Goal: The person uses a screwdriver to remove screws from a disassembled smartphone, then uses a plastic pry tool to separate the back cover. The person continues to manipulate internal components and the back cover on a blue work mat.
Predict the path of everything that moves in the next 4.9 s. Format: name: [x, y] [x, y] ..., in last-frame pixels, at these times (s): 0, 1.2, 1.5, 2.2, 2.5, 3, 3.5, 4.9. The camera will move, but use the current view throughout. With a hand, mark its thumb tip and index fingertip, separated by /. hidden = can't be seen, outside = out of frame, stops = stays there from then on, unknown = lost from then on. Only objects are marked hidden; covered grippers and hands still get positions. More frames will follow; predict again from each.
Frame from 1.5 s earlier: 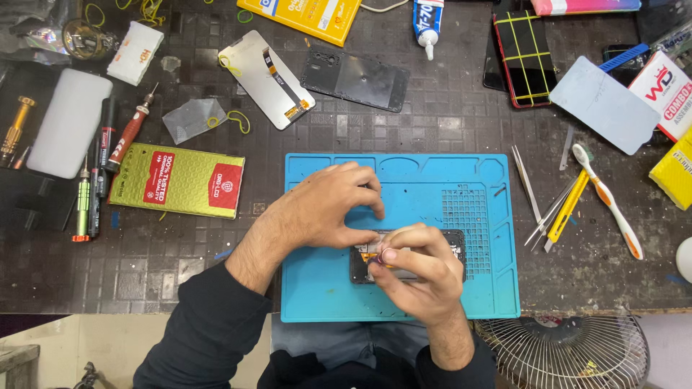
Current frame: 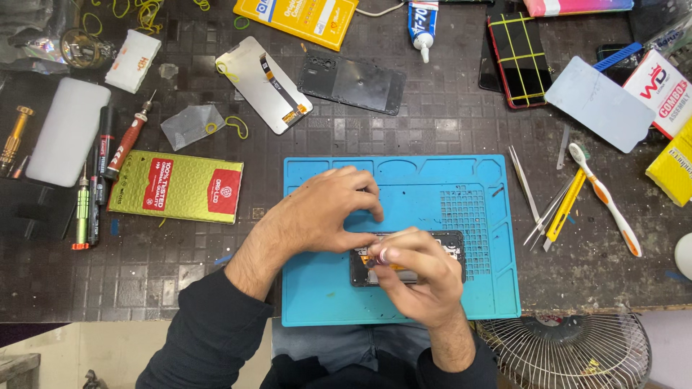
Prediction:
dark red precision screwdriver: [378, 258] [384, 253] [383, 261] [404, 254] [434, 231] [442, 232] [403, 280] [378, 283]
left hand: [374, 244]/[374, 221] [374, 242]/[374, 218] [373, 243]/[375, 219] [372, 239]/[374, 217] [368, 254]/[385, 240] [362, 202]/[365, 194] [372, 220]/[370, 205] [381, 241]/[365, 232]
right hand: [373, 262]/[387, 247] [374, 260]/[387, 249] [368, 269]/[389, 257] [401, 257]/[416, 243] [445, 231]/[476, 216] [453, 230]/[483, 222] [399, 286]/[428, 271] [371, 286]/[381, 276]

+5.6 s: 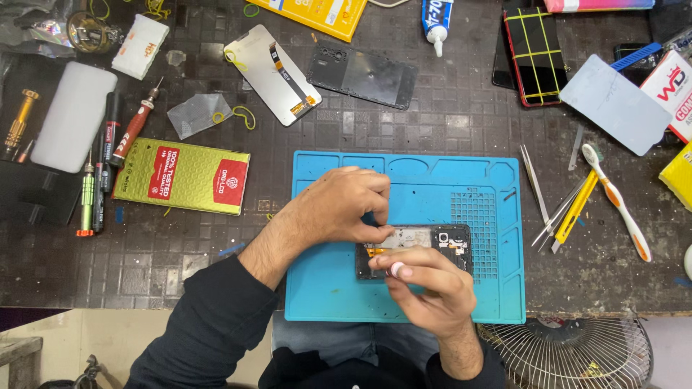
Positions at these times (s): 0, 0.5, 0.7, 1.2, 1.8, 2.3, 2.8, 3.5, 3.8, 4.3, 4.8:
dark red precision screwdriver: [391, 271] [393, 278] [396, 272] [400, 272] [398, 271] [394, 275] [452, 245] [397, 269] [394, 270] [397, 274] [381, 279]
left hand: [389, 236]/[371, 225] [387, 235]/[371, 225] [388, 235]/[371, 225] [388, 235]/[372, 225] [389, 235]/[372, 225] [389, 236]/[372, 226] [382, 243]/[389, 231] [376, 190]/[387, 180] [382, 198]/[388, 185] [391, 232]/[385, 220] [389, 234]/[382, 225]
right hand: [385, 275]/[402, 265] [379, 286]/[404, 272] [388, 274]/[408, 260] [382, 283]/[402, 271] [396, 274]/[411, 263] [383, 284]/[407, 269] [456, 250]/[500, 246] [390, 278]/[422, 262] [386, 279]/[418, 259] [388, 279]/[407, 265] [370, 282]/[385, 272]

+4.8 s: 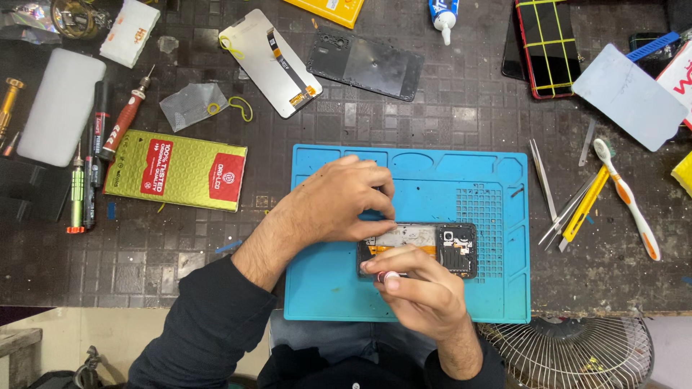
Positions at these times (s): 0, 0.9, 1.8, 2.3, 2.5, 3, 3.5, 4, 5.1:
right hand: [371, 280]/[386, 272] [372, 280]/[384, 271] [362, 284]/[383, 275] [371, 280]/[389, 272] [368, 283]/[389, 271] [379, 272]/[396, 259] [369, 284]/[396, 261] [375, 275]/[397, 263] [372, 266]/[395, 268]

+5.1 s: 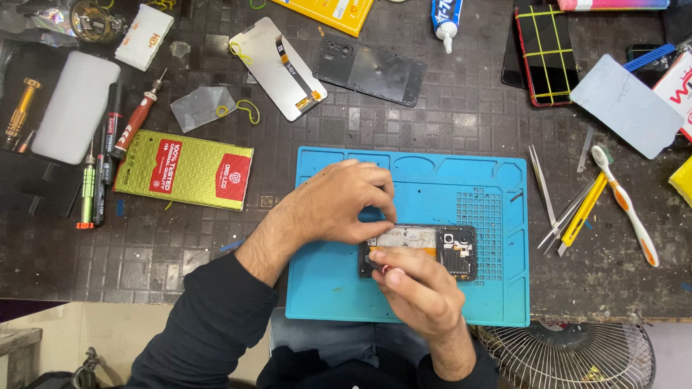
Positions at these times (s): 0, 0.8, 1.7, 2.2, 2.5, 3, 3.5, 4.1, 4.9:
dark red precision screwdriver: [385, 270] [366, 263] [383, 246] [382, 253] [381, 250] [387, 248] [384, 251] [388, 250] [447, 233]
left hand: [388, 231]/[385, 223] [383, 228]/[380, 222] [382, 236]/[381, 222] [384, 230]/[380, 222] [385, 231]/[380, 221] [383, 229]/[380, 221] [383, 231]/[381, 221] [394, 216]/[380, 213] [392, 233]/[390, 224]
right hand: [372, 269]/[395, 270] [359, 266]/[366, 256] [375, 255]/[390, 240] [367, 257]/[393, 245] [366, 261]/[388, 250] [373, 257]/[391, 240] [371, 264]/[398, 248] [379, 258]/[399, 243] [445, 231]/[495, 236]

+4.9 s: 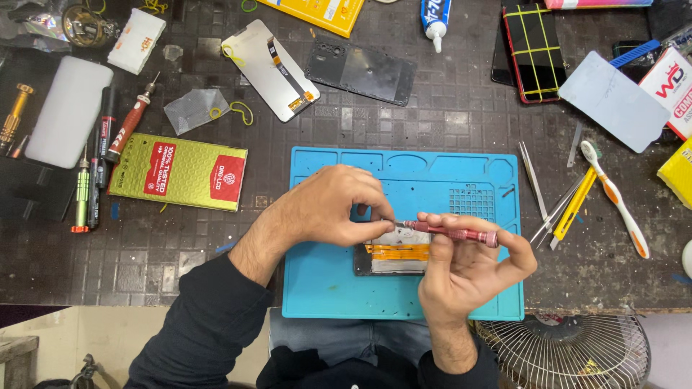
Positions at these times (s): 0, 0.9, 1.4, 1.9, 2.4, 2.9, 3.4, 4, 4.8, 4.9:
dark red precision screwdriver: [443, 230] [401, 222] [399, 223] [394, 223] [382, 218] [369, 213] [356, 208] [356, 213] [357, 219] [360, 214]
left hand: [388, 231]/[386, 222] [379, 193]/[378, 184] [374, 201]/[371, 195] [350, 225]/[353, 216] [344, 227]/[349, 211] [349, 226]/[332, 210] [349, 222]/[338, 214] [348, 223]/[350, 211] [351, 223]/[345, 212] [352, 221]/[352, 211]
right hand: [441, 228]/[490, 232] [397, 228]/[431, 211] [394, 228]/[430, 210] [390, 229]/[421, 212] [357, 249]/[339, 231] [359, 231]/[351, 210] [359, 225]/[356, 205] [366, 232]/[355, 219] [367, 236]/[366, 220] [364, 230]/[364, 211]

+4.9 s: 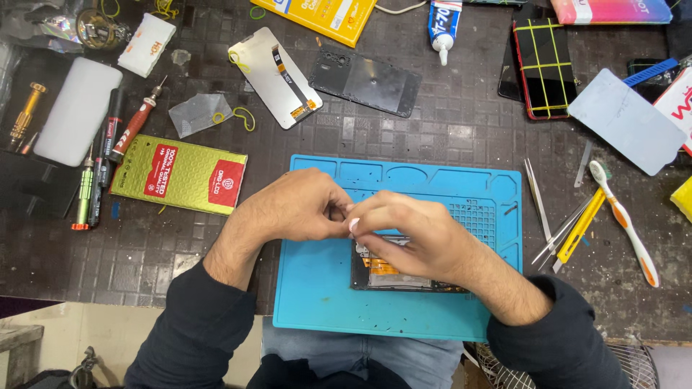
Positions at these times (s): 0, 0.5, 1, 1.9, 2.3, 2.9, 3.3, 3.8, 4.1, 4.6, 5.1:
dark red precision screwdriver: [355, 227] [358, 230] [361, 227] [371, 240] [361, 238] [348, 235] [352, 232] [353, 222] [367, 209] [381, 193] [477, 130]
left hand: [350, 233]/[351, 221] [352, 233]/[352, 220] [350, 234]/[353, 224] [348, 237]/[351, 225] [344, 235]/[342, 223] [346, 236]/[345, 222] [347, 234]/[344, 222] [346, 235]/[345, 223] [346, 237]/[354, 225] [358, 228]/[357, 221] [363, 209]/[360, 205]
right hand: [359, 243]/[358, 225] [369, 239]/[368, 230] [360, 241]/[364, 223] [367, 237]/[369, 233] [378, 251]/[365, 252] [351, 256]/[348, 242] [356, 246]/[360, 229] [357, 236]/[359, 217] [368, 223]/[378, 196] [381, 204]/[401, 174] [479, 122]/[526, 108]

